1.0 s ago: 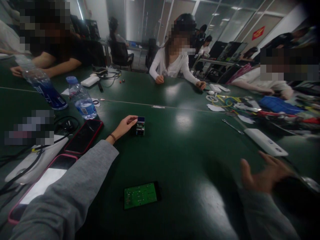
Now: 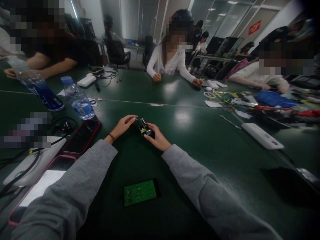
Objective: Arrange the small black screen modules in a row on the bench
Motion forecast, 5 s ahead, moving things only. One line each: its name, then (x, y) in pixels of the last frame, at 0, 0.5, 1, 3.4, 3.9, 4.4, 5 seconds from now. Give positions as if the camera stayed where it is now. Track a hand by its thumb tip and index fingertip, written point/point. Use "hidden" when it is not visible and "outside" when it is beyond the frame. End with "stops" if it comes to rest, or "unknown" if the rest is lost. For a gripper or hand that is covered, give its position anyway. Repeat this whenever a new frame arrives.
black plastic module casing: (286, 182) (286, 182) (286, 182) hidden hidden hidden (149, 131)
left hand: (135, 119)/(137, 117) (135, 118)/(137, 117) (135, 118)/(137, 117) (134, 119)/(137, 119) (135, 120)/(137, 119) (135, 120)/(138, 120) (141, 127)/(141, 123)
right hand: (144, 136)/(146, 123) (141, 136)/(145, 125) (154, 125)/(151, 122) unknown

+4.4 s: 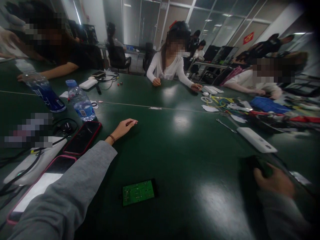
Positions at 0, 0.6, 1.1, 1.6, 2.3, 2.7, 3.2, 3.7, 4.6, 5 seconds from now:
black plastic module casing: hidden (148, 133) (148, 133) (147, 132) (148, 130) (150, 130) (156, 127) (151, 125) (151, 125) (162, 124)
left hand: (135, 122)/(138, 122) (140, 129)/(141, 125) (140, 127)/(140, 126) (142, 130)/(141, 126) (145, 127)/(145, 119) (144, 129)/(145, 119) (143, 128)/(144, 121) stops

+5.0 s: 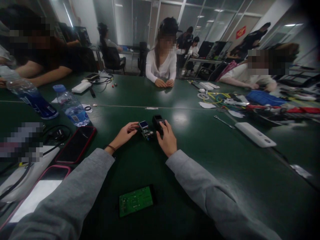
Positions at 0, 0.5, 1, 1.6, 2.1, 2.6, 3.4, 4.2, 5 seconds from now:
black plastic module casing: (158, 125) (153, 128) (156, 127) (155, 129) stops
black plastic module casing: (153, 195) (153, 195) (153, 195) (153, 195) (153, 195) (153, 195) (176, 129) (178, 127) (172, 127)
green circuit board with small screen: (135, 201) (135, 201) (135, 201) (135, 201) (135, 201) (135, 201) (180, 127) (177, 130) hidden
left hand: (137, 131)/(139, 123) (139, 134)/(140, 123) (140, 137)/(140, 122) (137, 134)/(139, 122) (138, 134)/(138, 121) (138, 135)/(139, 122) (137, 133)/(138, 122) stops
right hand: (158, 131)/(160, 122) (151, 136)/(152, 126) (155, 135)/(156, 128) (155, 137)/(157, 127) (154, 142)/(154, 128) (139, 176)/(136, 151) (177, 129)/(181, 122) (180, 136)/(182, 127) (172, 134)/(171, 124)

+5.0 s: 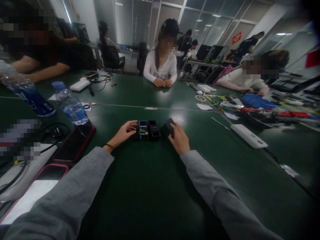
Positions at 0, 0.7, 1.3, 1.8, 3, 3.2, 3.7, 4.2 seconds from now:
black plastic module casing: (170, 127) (164, 128) (176, 127) (178, 125) (174, 126) stops
left hand: (135, 131)/(137, 121) (135, 131)/(137, 121) (135, 131)/(138, 122) (135, 131)/(138, 122) (135, 129)/(136, 122) (134, 128)/(135, 122) (133, 128)/(130, 128) unknown
right hand: (171, 134)/(170, 124) (165, 134)/(166, 123) (175, 132)/(177, 123) (166, 135)/(165, 123) (176, 127)/(174, 122) stops

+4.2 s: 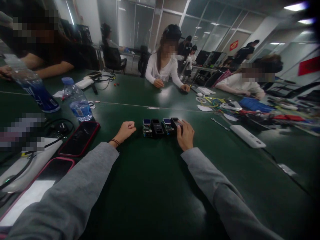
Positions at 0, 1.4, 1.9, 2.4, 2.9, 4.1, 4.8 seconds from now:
right hand: (179, 126)/(178, 122) (177, 127)/(181, 123) (176, 128)/(180, 123) (150, 138)/(148, 127) (144, 137)/(142, 127) (150, 136)/(151, 124) (163, 131)/(162, 120)

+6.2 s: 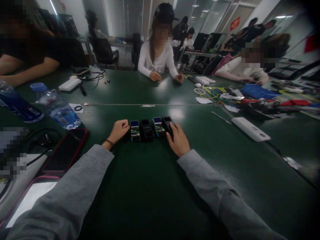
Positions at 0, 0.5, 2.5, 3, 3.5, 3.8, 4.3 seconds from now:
black plastic module casing: (169, 125) (169, 125) (174, 126) (205, 141) (270, 173) stops
left hand: (128, 127)/(123, 129) (123, 122)/(122, 117) stops
right hand: (167, 133)/(170, 123) (176, 129)/(177, 121) (173, 129)/(180, 122) unknown

